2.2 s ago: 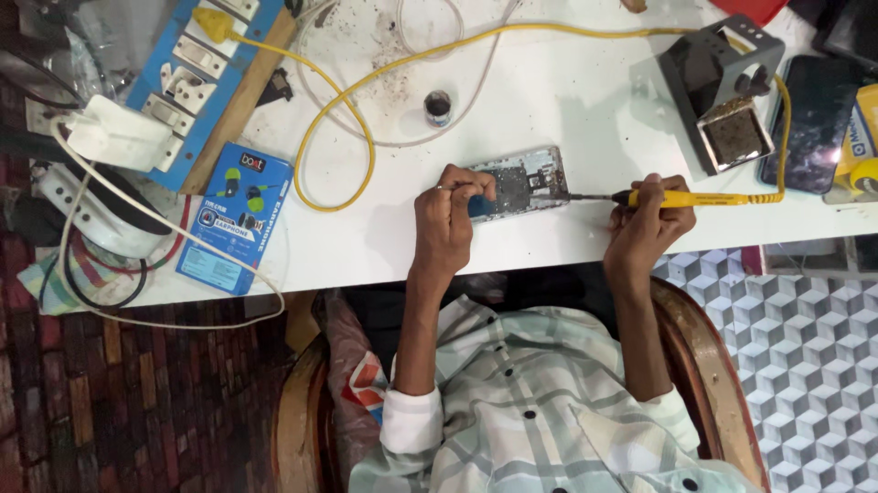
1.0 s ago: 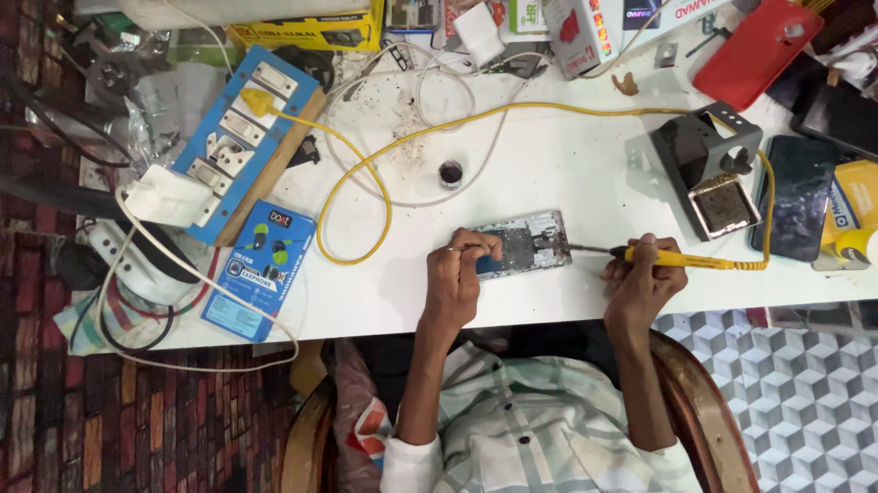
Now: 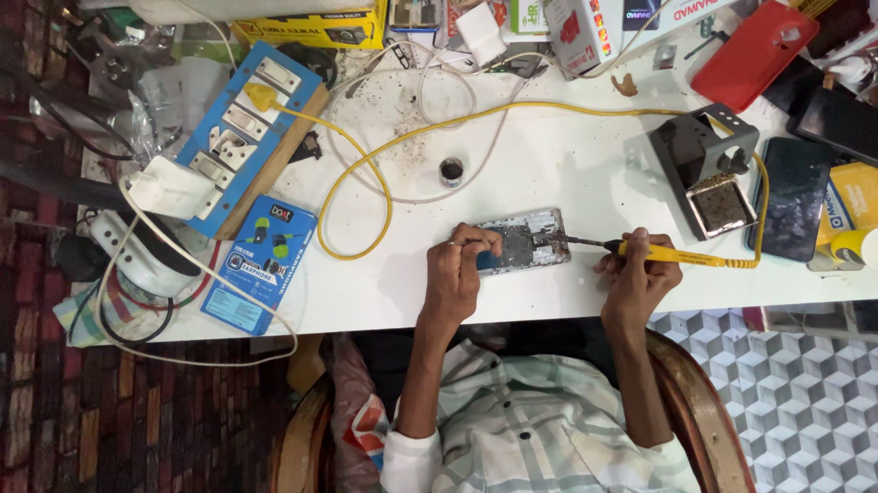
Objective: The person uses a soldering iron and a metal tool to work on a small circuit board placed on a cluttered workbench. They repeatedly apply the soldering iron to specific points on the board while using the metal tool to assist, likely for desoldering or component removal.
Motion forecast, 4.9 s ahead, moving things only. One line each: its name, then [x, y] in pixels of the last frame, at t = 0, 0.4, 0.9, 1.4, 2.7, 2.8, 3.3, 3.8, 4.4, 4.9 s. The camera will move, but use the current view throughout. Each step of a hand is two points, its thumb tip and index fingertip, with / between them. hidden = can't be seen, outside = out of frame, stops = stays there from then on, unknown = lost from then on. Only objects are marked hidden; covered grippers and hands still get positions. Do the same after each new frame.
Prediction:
yellow soldering iron: [648, 251] [647, 250] [645, 252] [645, 255] [690, 256] [689, 256] [688, 266] [674, 238] [719, 242] [675, 250]
right hand: [645, 230]/[629, 248] [641, 230]/[627, 244] [643, 232]/[630, 248] [642, 233]/[628, 248] [733, 250]/[691, 246] [724, 250]/[691, 254] [704, 245]/[678, 258] [671, 233]/[661, 222] [718, 230]/[713, 232] [680, 232]/[655, 239]

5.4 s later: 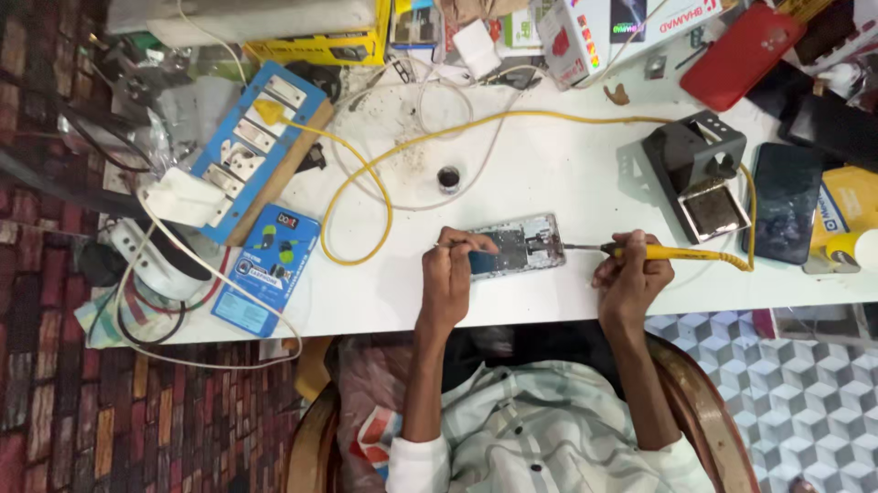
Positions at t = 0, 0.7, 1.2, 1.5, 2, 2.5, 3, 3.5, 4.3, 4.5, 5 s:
metal tweezers: [458, 245] [463, 250] [460, 248] [466, 243] [485, 239] [498, 236] [489, 231] [442, 243] [464, 242] [466, 246] [476, 246]
left hand: [464, 241]/[475, 250] [471, 243]/[479, 251] [464, 238]/[474, 246] [456, 233]/[469, 236] [481, 230]/[498, 239] [494, 236]/[509, 241] [485, 231]/[499, 239] [406, 225]/[434, 230] [458, 233]/[476, 243] [463, 236]/[479, 244] [471, 240]/[494, 245]

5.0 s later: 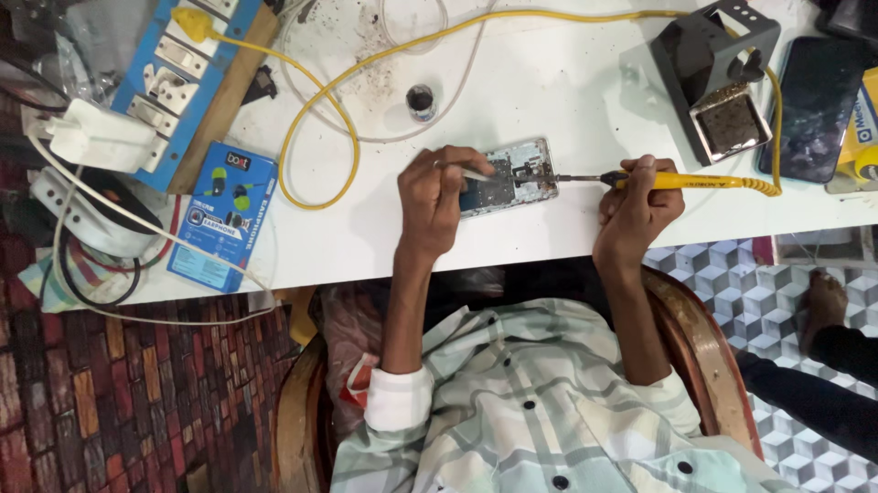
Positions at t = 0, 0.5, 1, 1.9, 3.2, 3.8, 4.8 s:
metal tweezers: [462, 170] [452, 161] [456, 166] [448, 171] stops
left hand: [456, 162]/[484, 168] [457, 153]/[474, 142] [455, 154]/[475, 158] [457, 167]/[463, 171] stops

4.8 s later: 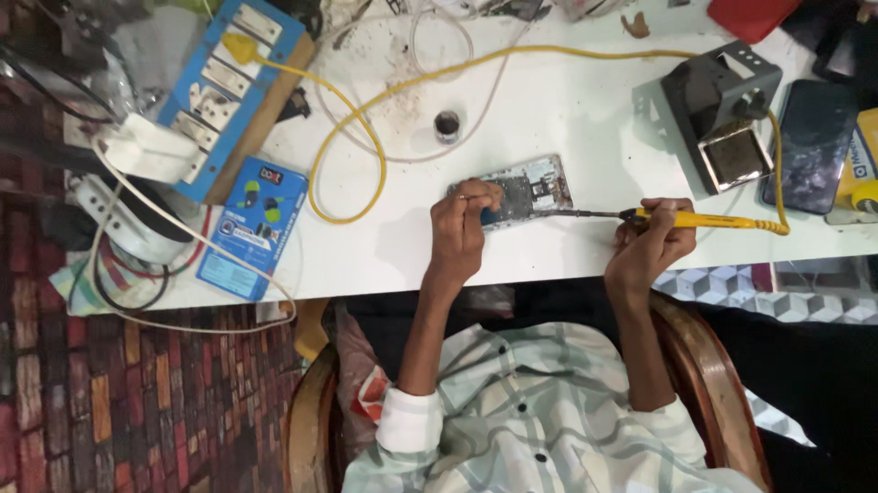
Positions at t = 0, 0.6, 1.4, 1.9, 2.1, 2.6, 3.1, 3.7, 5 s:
yellow soldering iron: [667, 218] [655, 208] [661, 210] [670, 178] [671, 182] [661, 192] [663, 189] [666, 183] [661, 178]
metal tweezers: [469, 197] [468, 196] [463, 185] [468, 176] [474, 181] [476, 179] [477, 177] [481, 169] [472, 167]
left hand: [477, 195]/[484, 202] [479, 188]/[485, 198] [446, 161]/[461, 171] [439, 149]/[459, 159] [446, 159]/[466, 166] [464, 160]/[480, 167] [461, 158]/[474, 166] [455, 148]/[473, 156] [439, 139]/[466, 148]
right hand: [671, 200]/[650, 211] [655, 193]/[634, 198] [658, 187]/[637, 192] [667, 164]/[650, 173] [664, 166]/[651, 175] [644, 179]/[629, 191] [652, 173]/[637, 187] [656, 165]/[640, 178] [656, 157]/[645, 166]

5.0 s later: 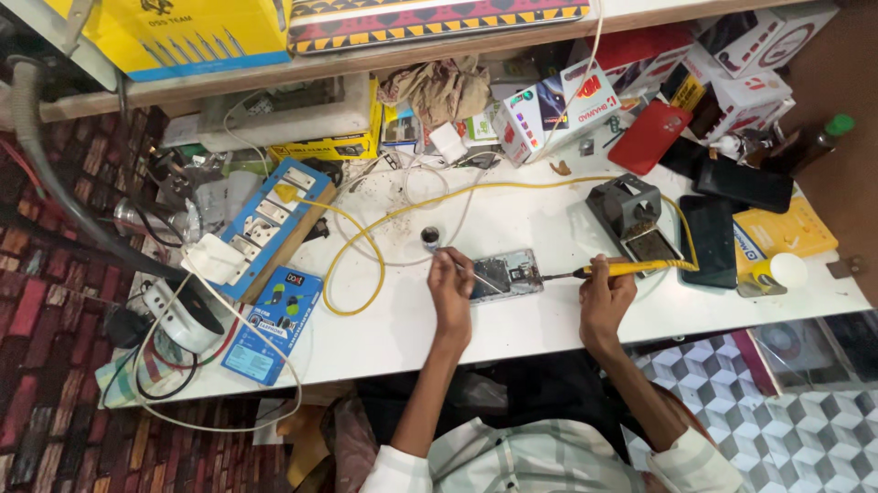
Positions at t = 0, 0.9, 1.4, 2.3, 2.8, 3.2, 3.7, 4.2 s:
yellow soldering iron: [610, 270] [593, 257] [594, 261] [603, 259] [602, 257] [605, 255] stops
metal tweezers: [466, 270] [458, 265] [455, 265] [448, 259] [449, 265] [456, 268] [457, 276] [454, 276]
left hand: [441, 249]/[461, 257] [434, 243]/[449, 252] [428, 247]/[442, 252] [426, 250]/[444, 255] [430, 257]/[445, 264] [435, 260]/[450, 269] [445, 270]/[457, 275] [443, 267]/[456, 277]
right hand: [601, 255]/[596, 263] [582, 246]/[574, 261] [582, 248]/[576, 263] [591, 238]/[579, 262] [592, 242]/[581, 255] stops

